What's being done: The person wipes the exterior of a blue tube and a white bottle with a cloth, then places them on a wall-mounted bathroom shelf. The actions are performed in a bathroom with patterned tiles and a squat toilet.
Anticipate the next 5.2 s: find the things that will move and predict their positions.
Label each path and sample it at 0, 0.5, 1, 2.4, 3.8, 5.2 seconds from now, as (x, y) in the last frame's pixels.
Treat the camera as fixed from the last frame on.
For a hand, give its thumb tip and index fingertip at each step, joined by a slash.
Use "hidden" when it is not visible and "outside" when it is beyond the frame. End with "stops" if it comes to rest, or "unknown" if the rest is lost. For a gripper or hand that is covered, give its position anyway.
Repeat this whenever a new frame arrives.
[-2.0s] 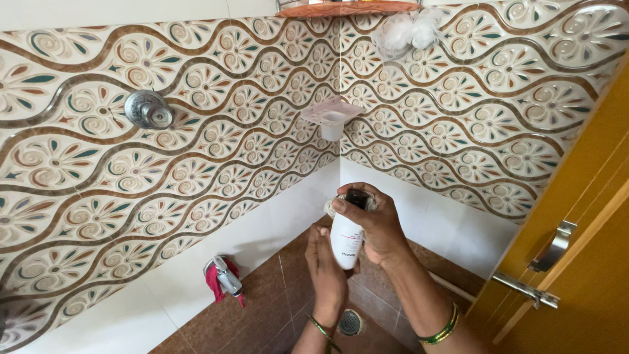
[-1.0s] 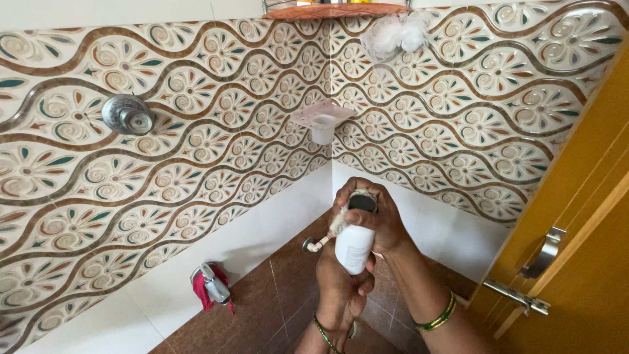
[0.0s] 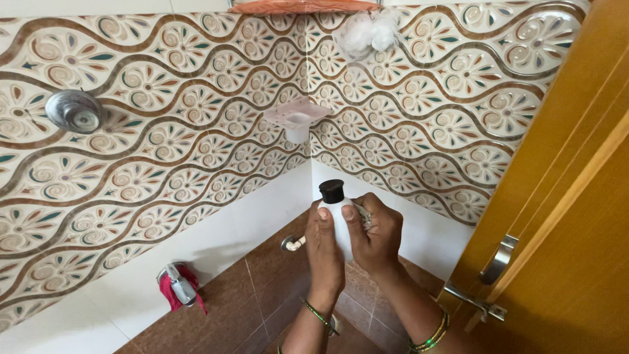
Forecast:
white bottle with black cap: (338, 218) (350, 197) (362, 205) (367, 202) (289, 196) (266, 220)
off-white cloth: (364, 216) (365, 205) (370, 191) (376, 157) (289, 206) (275, 183)
left hand: (320, 211)/(342, 205) (330, 196)/(352, 189) (324, 211)/(362, 187) (343, 196)/(360, 180) (262, 202)/(291, 193) (228, 227)/(263, 203)
right hand: (343, 205)/(350, 211) (362, 241)/(359, 212) (373, 235)/(357, 201) (385, 176)/(377, 141) (291, 240)/(282, 211) (273, 228)/(275, 188)

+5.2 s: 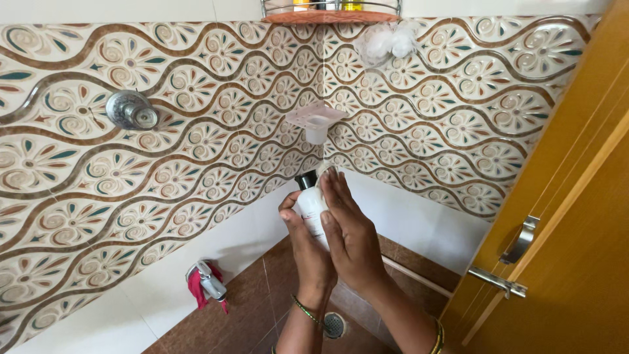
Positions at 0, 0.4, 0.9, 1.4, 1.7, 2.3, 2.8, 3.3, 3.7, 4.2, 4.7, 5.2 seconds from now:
white bottle with black cap: (313, 208) (315, 205) (321, 211) (341, 214) (347, 197) (401, 193) (426, 193) (415, 201) (419, 203) (383, 201) (360, 221) (330, 231)
off-white cloth: (326, 173) (322, 208) (329, 217) (346, 185) (351, 202) (413, 181) (442, 179) (448, 190) (439, 239) (401, 176) (380, 206) (337, 205)
left hand: (283, 214)/(307, 195) (271, 231)/(306, 196) (303, 214)/(307, 188) (334, 210)/(334, 188) (321, 200)/(334, 180) (388, 187)/(384, 169) (414, 188)/(411, 175) (402, 195)/(397, 186) (397, 200)/(399, 181) (374, 202)/(369, 182) (343, 220)/(342, 194) (303, 225)/(325, 203)
right hand: (325, 213)/(326, 177) (324, 240)/(314, 215) (337, 249)/(324, 228) (353, 227)/(346, 195) (360, 239)/(348, 213) (421, 191)/(414, 165) (447, 191)/(443, 164) (448, 226)/(443, 198) (434, 193)/(424, 169) (403, 207)/(405, 178) (389, 186)/(378, 179) (339, 215)/(335, 190)

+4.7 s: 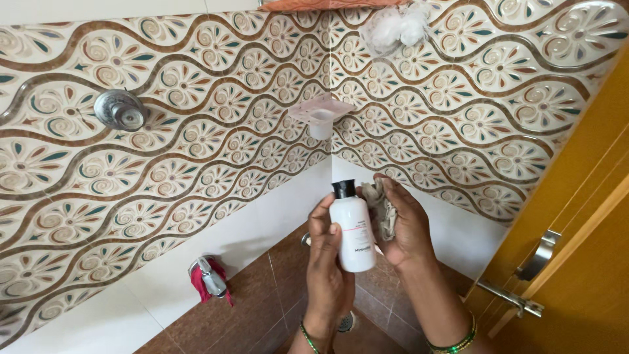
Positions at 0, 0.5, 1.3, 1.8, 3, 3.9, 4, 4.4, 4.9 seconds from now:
white bottle with black cap: (353, 228) (321, 238) (310, 223) (303, 216) hidden (381, 219) (386, 216) (415, 214) (422, 210)
off-white cloth: (378, 208) (327, 211) (310, 217) (309, 212) (321, 231) (400, 202) (408, 208) (438, 201) (450, 205)
left hand: (334, 227)/(335, 198) (292, 231)/(317, 206) (299, 236)/(314, 208) (297, 230)/(300, 202) (295, 232)/(325, 237) (337, 223)/(369, 197) (336, 223)/(372, 197) (402, 209)/(399, 189) (413, 205)/(405, 194)
right hand: (389, 188)/(378, 180) (329, 222)/(325, 194) (295, 259)/(288, 217) (305, 261)/(294, 227) (306, 237)/(300, 209) (399, 234)/(399, 200) (402, 253)/(397, 220) (434, 206)/(431, 169) (450, 258)/(445, 230)

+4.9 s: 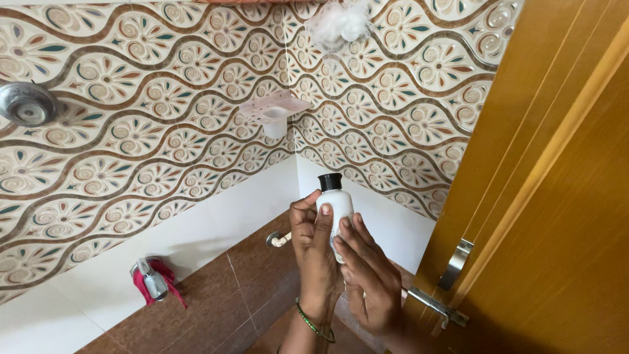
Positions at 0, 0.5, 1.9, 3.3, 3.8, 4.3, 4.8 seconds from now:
white bottle with black cap: (336, 212) (341, 219) (276, 214) (218, 237) (217, 239) (222, 234) (233, 227)
off-white cloth: (350, 208) (361, 211) (267, 223) (196, 236) (198, 226) (221, 227) (236, 221)
left hand: (325, 208)/(322, 196) (327, 214)/(329, 192) (199, 234)/(267, 201) (155, 240)/(216, 215) (163, 235)/(212, 217) (159, 236)/(207, 213) (172, 231)/(226, 205)
right hand: (347, 262)/(339, 233) (354, 217)/(349, 197) (272, 267)/(254, 246) (208, 261)/(189, 237) (204, 259)/(187, 233) (225, 254)/(218, 222) (243, 242)/(234, 211)

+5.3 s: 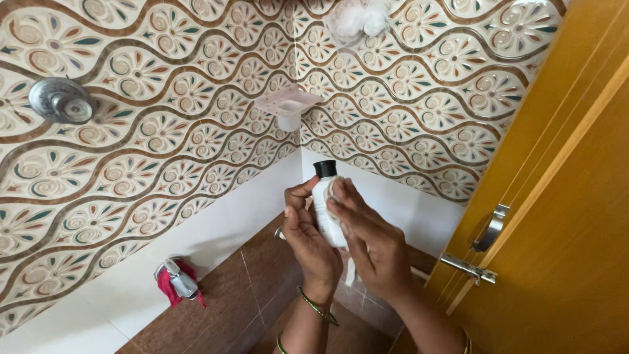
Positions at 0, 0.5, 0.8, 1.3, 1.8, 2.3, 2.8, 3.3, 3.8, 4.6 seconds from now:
white bottle with black cap: (328, 206) (366, 197) (383, 201) (408, 204) (398, 206) (372, 205) (350, 205) (324, 204) (299, 204) (292, 212)
off-white cloth: (335, 195) (381, 206) (395, 194) (421, 188) (414, 191) (408, 266) (375, 257) (343, 238) (315, 255) (305, 251)
left hand: (285, 209)/(316, 186) (326, 203)/(349, 178) (345, 207)/(369, 183) (365, 208)/(389, 181) (379, 206)/(378, 187) (350, 204)/(356, 187) (336, 199)/(333, 182) (303, 200)/(315, 191) (281, 204)/(308, 200) (267, 204)/(302, 204)
right hand: (346, 222)/(333, 198) (386, 235)/(374, 211) (405, 229)/(395, 202) (431, 213)/(420, 185) (421, 220)/(409, 190) (405, 233)/(398, 200) (377, 234)/(376, 197) (337, 204)/(336, 172) (315, 226)/(313, 193) (302, 216)/(300, 183)

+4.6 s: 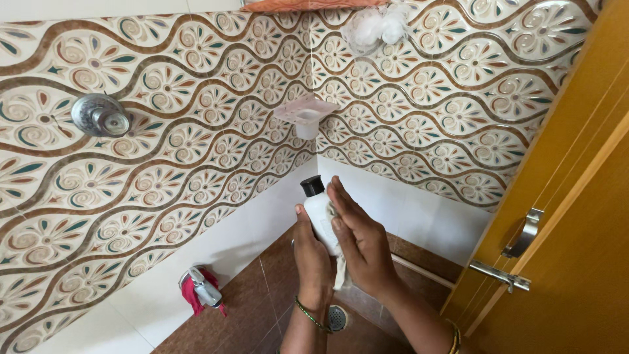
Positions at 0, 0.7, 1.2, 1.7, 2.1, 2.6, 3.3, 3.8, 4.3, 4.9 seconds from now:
white bottle with black cap: (321, 216) (306, 205) (333, 209) (347, 203) (372, 190) (394, 184) (412, 196) (424, 199) (411, 195) (417, 207)
off-white cloth: (340, 256) (359, 245) (404, 243) (397, 233) (431, 219) (468, 214) (489, 235) (493, 230) (465, 219) (492, 235)
left hand: (296, 209)/(331, 208) (275, 203)/(308, 188) (302, 209)/(343, 201) (319, 199)/(347, 186) (353, 187)/(368, 173) (376, 181)/(397, 171) (394, 196)/(408, 183) (396, 194)/(420, 181) (386, 197)/(412, 184) (394, 207)/(417, 188)
right hand: (336, 221)/(332, 188) (365, 217)/(358, 211) (431, 233)/(409, 228) (389, 221)/(390, 209) (416, 209)/(418, 196) (449, 201)/(453, 190) (468, 217)/(475, 209) (481, 214)/(485, 204) (461, 234)/(463, 227) (482, 220)/(484, 208)

